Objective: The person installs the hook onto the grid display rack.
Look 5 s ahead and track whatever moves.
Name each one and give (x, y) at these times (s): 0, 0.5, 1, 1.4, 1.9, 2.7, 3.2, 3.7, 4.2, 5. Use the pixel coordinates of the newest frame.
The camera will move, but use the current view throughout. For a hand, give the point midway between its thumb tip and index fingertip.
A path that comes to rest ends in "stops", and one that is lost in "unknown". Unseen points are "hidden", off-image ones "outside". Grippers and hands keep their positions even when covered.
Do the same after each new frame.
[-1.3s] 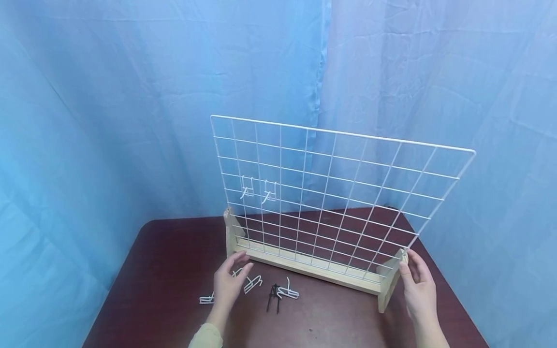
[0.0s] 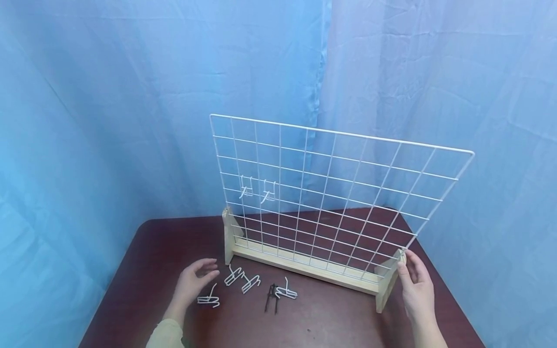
white wire hook: (209, 299) (209, 299) (209, 299) (209, 299) (209, 298) (212, 302) (216, 302) (227, 303) stops
left hand: (223, 265) (220, 275) (217, 281) (218, 283) (217, 286) (214, 294) (215, 302) (230, 306) (233, 307) (225, 297)

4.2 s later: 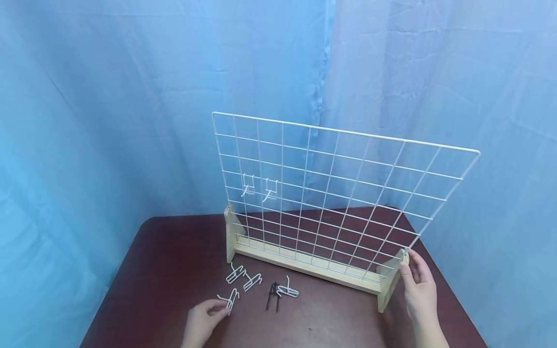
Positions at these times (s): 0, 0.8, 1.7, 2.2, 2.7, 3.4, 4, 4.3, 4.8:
white wire hook: (231, 301) (230, 301) (230, 301) (230, 301) (231, 302) (232, 299) (233, 292) (234, 283) (235, 267)
left hand: (235, 305) (227, 295) (230, 294) (230, 297) (230, 297) (229, 296) (229, 290) (229, 282) (229, 268)

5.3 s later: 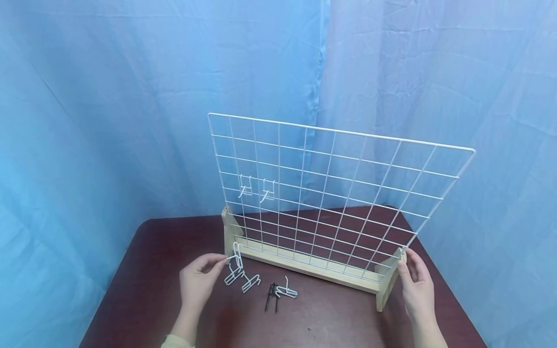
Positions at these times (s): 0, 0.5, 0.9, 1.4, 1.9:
white wire hook: (237, 255) (250, 245) (263, 237) (280, 224) (283, 208)
left hand: (231, 257) (243, 247) (257, 240) (273, 226) (277, 211)

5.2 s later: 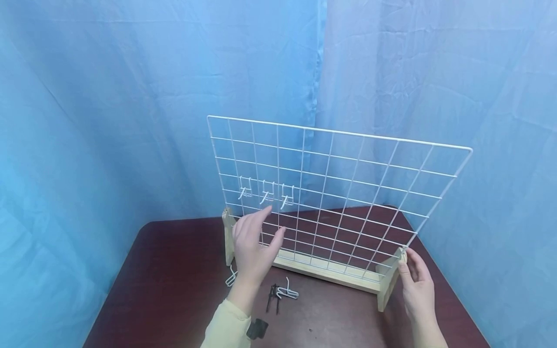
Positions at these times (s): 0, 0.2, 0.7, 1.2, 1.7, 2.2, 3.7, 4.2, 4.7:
white wire hook: (231, 277) (231, 277) (231, 277) (231, 277) (231, 277) (231, 277) (236, 280) (240, 285) (240, 286)
left hand: (282, 217) (277, 226) (263, 242) (257, 253) (248, 258) (240, 259) (235, 282) (242, 290) (237, 283)

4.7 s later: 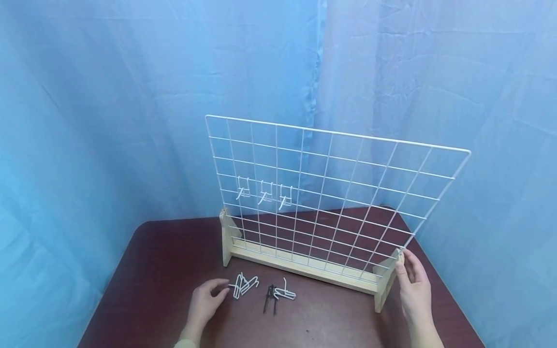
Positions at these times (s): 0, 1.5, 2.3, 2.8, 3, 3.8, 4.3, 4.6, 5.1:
white wire hook: (237, 286) (237, 286) (238, 287) (237, 288) (239, 287) (241, 278) (249, 267) (253, 257) (260, 253)
left hand: (234, 283) (237, 282) (238, 284) (237, 285) (238, 285) (238, 278) (246, 264) (250, 257) (257, 256)

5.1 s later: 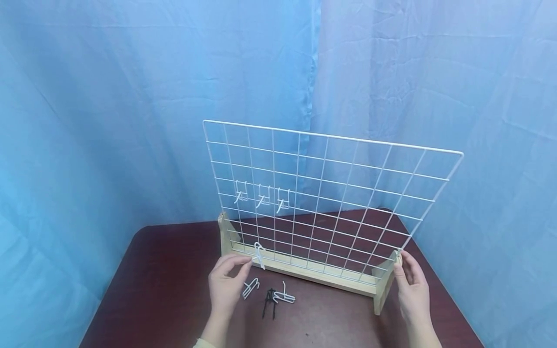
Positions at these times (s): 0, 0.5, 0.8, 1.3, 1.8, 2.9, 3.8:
white wire hook: (259, 256) (271, 252) (282, 250) (297, 243) (300, 232) (302, 203) (308, 198)
left hand: (255, 259) (267, 257) (280, 254) (293, 246) (296, 235) (300, 206) (305, 200)

